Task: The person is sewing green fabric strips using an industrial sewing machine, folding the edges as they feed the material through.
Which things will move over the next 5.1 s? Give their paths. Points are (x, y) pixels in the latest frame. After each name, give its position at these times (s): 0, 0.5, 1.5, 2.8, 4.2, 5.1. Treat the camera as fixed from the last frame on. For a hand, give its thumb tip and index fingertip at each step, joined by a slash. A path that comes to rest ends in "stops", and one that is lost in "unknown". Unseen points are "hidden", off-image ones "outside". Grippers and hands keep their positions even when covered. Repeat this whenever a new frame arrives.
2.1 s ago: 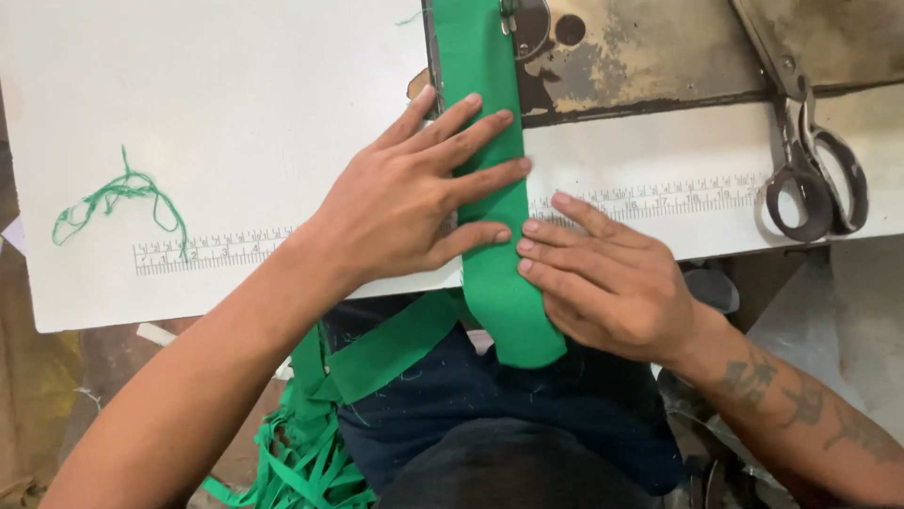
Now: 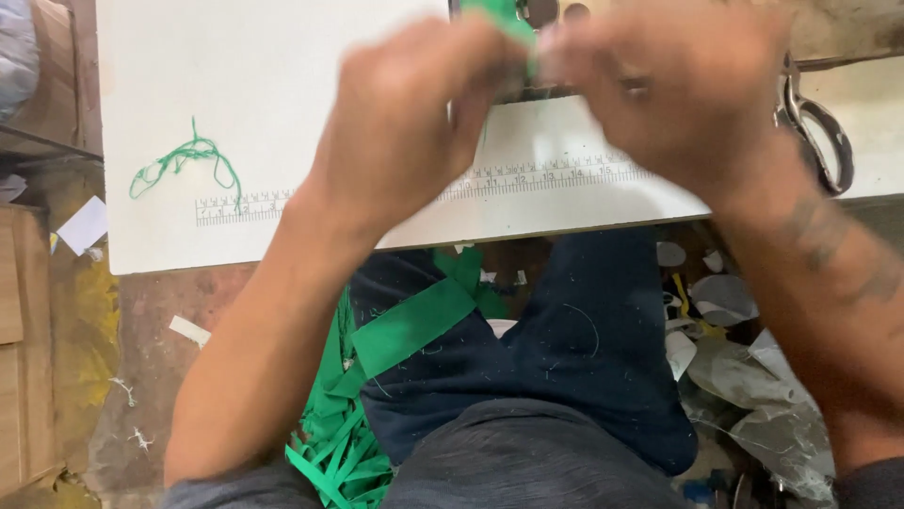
green fabric strip: (497, 17) (509, 135) (500, 65) hidden hidden hidden
green fabric strip: (410, 325) (410, 325) (410, 325) (410, 325) (482, 292) (573, 277)
left hand: (484, 72)/(509, 74) (512, 100)/(535, 69) (517, 143)/(523, 105) unknown

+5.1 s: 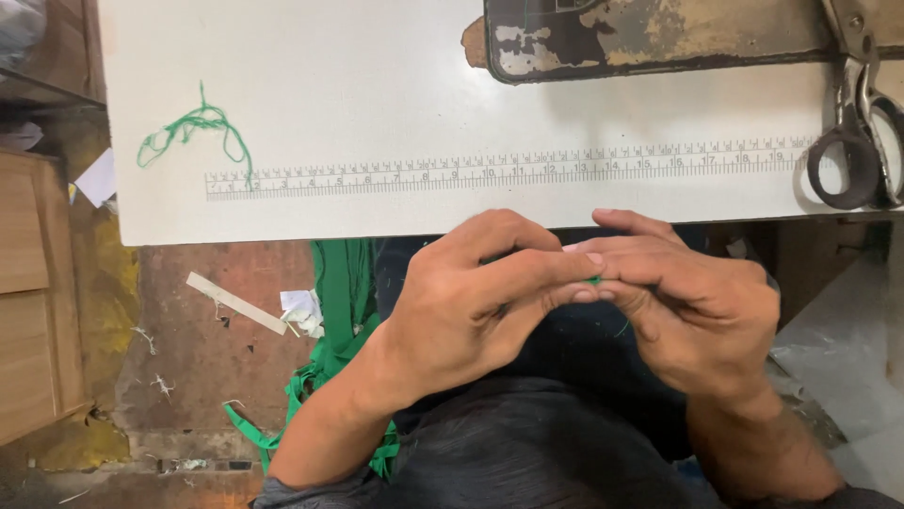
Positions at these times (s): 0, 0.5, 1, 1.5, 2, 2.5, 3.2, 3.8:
green fabric strip: (595, 281) (542, 174) (535, 210) (539, 180) (547, 186) (548, 172) (546, 167) (544, 158)
left hand: (584, 280)/(595, 263) (733, 202)/(706, 184) (627, 63)/(577, 90) (573, 18)/(558, 21) (544, 107)/(561, 60) (548, 77)/(560, 11) (551, 42)/outside (546, 32)/outside
right hand: (601, 286)/(590, 266) (617, 206)/(634, 177) (580, 196)/(624, 125) (568, 103)/(564, 100) (566, 124)/(560, 100) (565, 89)/(559, 66) (572, 67)/(562, 49) (572, 68)/(561, 44)

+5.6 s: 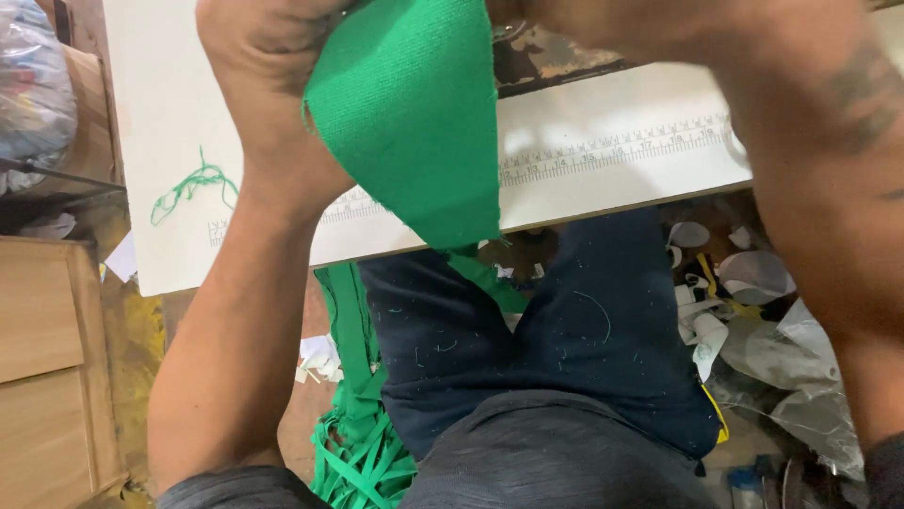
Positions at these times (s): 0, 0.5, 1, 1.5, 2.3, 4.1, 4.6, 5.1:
green fabric strip: hidden (501, 184) (499, 134) (492, 125) (491, 117) (477, 97) (504, 230) (438, 182)

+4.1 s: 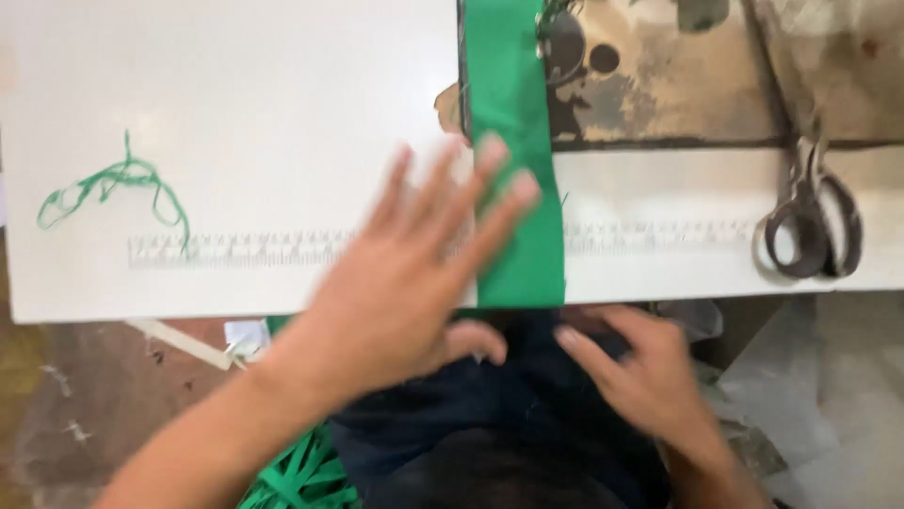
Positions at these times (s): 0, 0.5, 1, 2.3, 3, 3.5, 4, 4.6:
green fabric strip: (514, 156) (557, 382) (488, 319) (522, 139) (519, 147) (520, 230) (512, 482) (540, 292)
left hand: (520, 364)/(530, 187) (670, 405)/(698, 391) (681, 328)/(731, 321) (532, 168)/(529, 109) unknown
right hand: (564, 338)/(568, 317) (698, 240)/(708, 184) (623, 148)/(610, 169) (552, 255)/(547, 236) (550, 161)/(532, 136) (531, 392)/(550, 396) (634, 203)/(622, 218) (573, 362)/(555, 340)

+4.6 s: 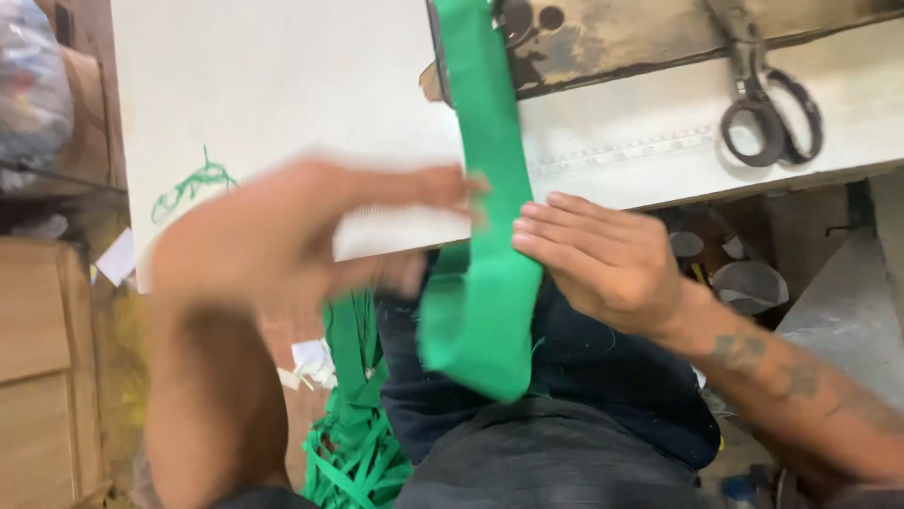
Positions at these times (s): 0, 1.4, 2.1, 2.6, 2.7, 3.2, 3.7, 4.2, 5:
green fabric strip: (494, 198) (492, 126) (489, 84) (490, 110) (493, 111) (487, 183) (404, 202) (502, 170) (492, 119)
left hand: (429, 279)/(482, 206) (500, 160)/(497, 112) (481, 63)/outside (476, 25)/outside (487, 77)/outside (523, 314)/(551, 281) (427, 76)/(446, 61) (497, 143)/(515, 116) (498, 132)/(498, 96)
right hand: (532, 252)/(513, 236) (548, 240)/(532, 221) (516, 123)/(507, 114) (532, 124)/(491, 93) (566, 175)/(518, 148) (571, 344)/(613, 337) unknown

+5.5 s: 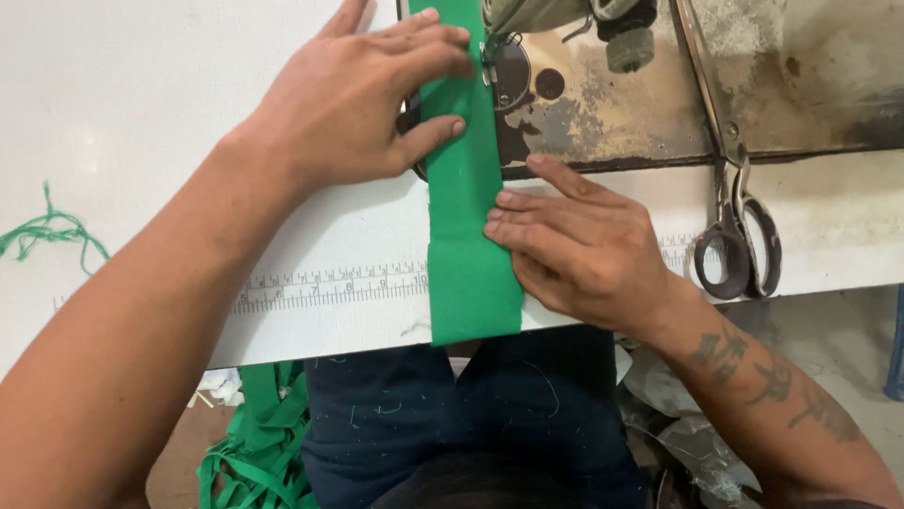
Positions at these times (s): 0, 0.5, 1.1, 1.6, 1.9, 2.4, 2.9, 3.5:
green fabric strip: (465, 184) (472, 201) (511, 394) outside (498, 415) (494, 333) (491, 298) (480, 220)
left hand: (459, 129)/(466, 60) (457, 76)/outside (550, 495)/outside outside outside/(509, 483) (508, 299)/(532, 237) (494, 309)/(503, 237) (485, 250)/(488, 182)
right hand: (497, 234)/(490, 233) (536, 241)/(498, 211) (619, 504)/(606, 470) (666, 370)/(602, 381) (543, 467)/(518, 456) (548, 446)/(531, 431) (541, 438)/(525, 417) (527, 360)/(514, 338)

